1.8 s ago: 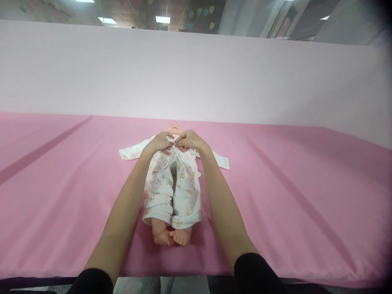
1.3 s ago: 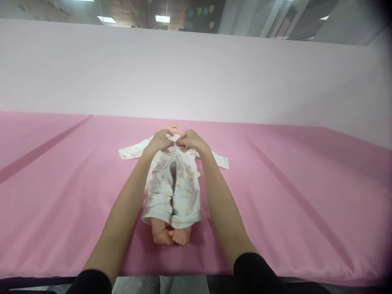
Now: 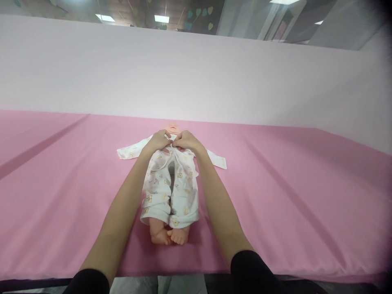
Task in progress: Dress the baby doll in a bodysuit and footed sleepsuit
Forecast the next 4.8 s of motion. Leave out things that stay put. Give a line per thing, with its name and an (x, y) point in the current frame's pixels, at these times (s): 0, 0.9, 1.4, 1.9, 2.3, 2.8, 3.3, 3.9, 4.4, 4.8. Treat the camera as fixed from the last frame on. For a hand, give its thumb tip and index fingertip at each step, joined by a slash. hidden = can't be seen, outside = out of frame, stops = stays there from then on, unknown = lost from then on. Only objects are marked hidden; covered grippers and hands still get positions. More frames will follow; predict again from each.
left hand: (173, 143)/(171, 138) (171, 146)/(170, 144) (171, 157)/(169, 156) (171, 151)/(173, 151) (172, 152)/(174, 153) (173, 153)/(176, 147) (172, 153)/(176, 146) (175, 151)/(178, 147) (176, 154)/(177, 146) (176, 155)/(179, 145)
right hand: (175, 146)/(175, 147) (174, 144)/(171, 145) (175, 161)/(179, 158) (181, 155)/(183, 154) (181, 153)/(178, 147) (180, 151)/(178, 143) (181, 152)/(178, 143) (178, 153)/(177, 143) (176, 155)/(175, 144) (179, 156)/(174, 148)

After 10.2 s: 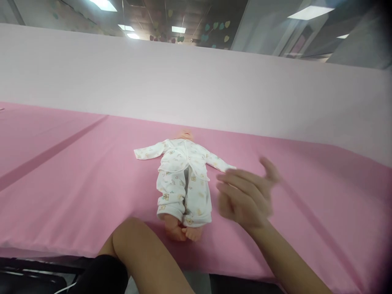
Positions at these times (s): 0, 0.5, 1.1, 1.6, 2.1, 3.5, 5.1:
right hand: (223, 183)/(218, 189) (187, 141)/(185, 139) (191, 141)/(187, 138) (190, 139)/(189, 138) (189, 141)/(188, 136) (191, 148)/(190, 150) (194, 147)/(191, 142)

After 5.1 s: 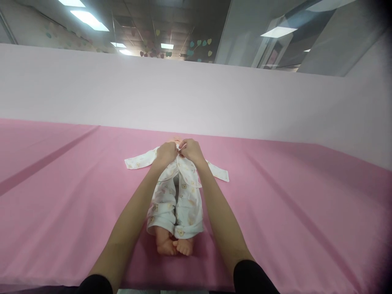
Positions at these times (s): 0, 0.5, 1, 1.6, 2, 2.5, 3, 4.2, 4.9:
white patterned baby shirt: (177, 163) (177, 165) (177, 164) (178, 164) (178, 166) (178, 164) (177, 164) (176, 155) (176, 163)
left hand: (174, 150)/(175, 153) (180, 151)/(181, 154) (180, 168)/(175, 169) (180, 164)/(179, 166) (180, 164)/(179, 165) (179, 160)/(180, 161) (182, 163)/(175, 160) (154, 144)/(158, 146) (174, 159)/(174, 156)
right hand: (183, 154)/(180, 149) (183, 154)/(182, 151) (182, 168)/(181, 166) (184, 165)/(184, 164) (184, 165)/(184, 165) (184, 156)/(183, 159) (179, 158)/(182, 161) (200, 146)/(197, 142) (185, 148)/(183, 146)

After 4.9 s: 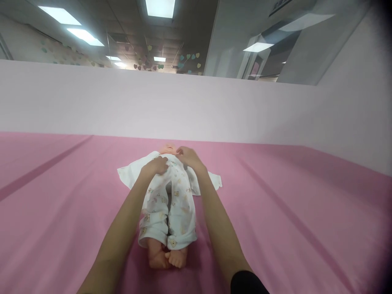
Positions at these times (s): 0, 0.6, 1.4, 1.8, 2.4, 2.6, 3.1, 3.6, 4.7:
white patterned baby pants: (168, 199) (168, 199) (168, 199) (168, 199) (166, 204) (164, 206) (169, 207) (169, 212) (167, 217)
left hand: (167, 167)/(167, 164) (160, 159)/(156, 162) (138, 168)/(141, 162) (134, 172)/(128, 167) (134, 171)/(130, 167) (135, 171)/(130, 167) (162, 168)/(163, 166) (161, 180)/(157, 179) (162, 206)/(156, 189)
right hand: (178, 156)/(176, 153) (170, 159)/(172, 156) (178, 160)/(178, 164) (178, 160)/(177, 165) (148, 170)/(149, 171) (151, 168)/(151, 167) (170, 167)/(172, 169) (177, 179)/(181, 188) (179, 194)/(183, 198)

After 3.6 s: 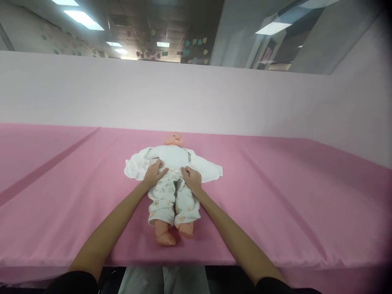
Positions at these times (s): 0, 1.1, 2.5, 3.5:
white patterned baby pants: (175, 196) (173, 199) (178, 200) (185, 217)
left hand: (167, 169)/(164, 167) (169, 190)/(163, 176) (167, 237)/(175, 195) (172, 239)/(185, 234)
right hand: (182, 167)/(185, 176) (183, 181)/(187, 184) (187, 182)/(191, 186) (183, 233)/(194, 220)

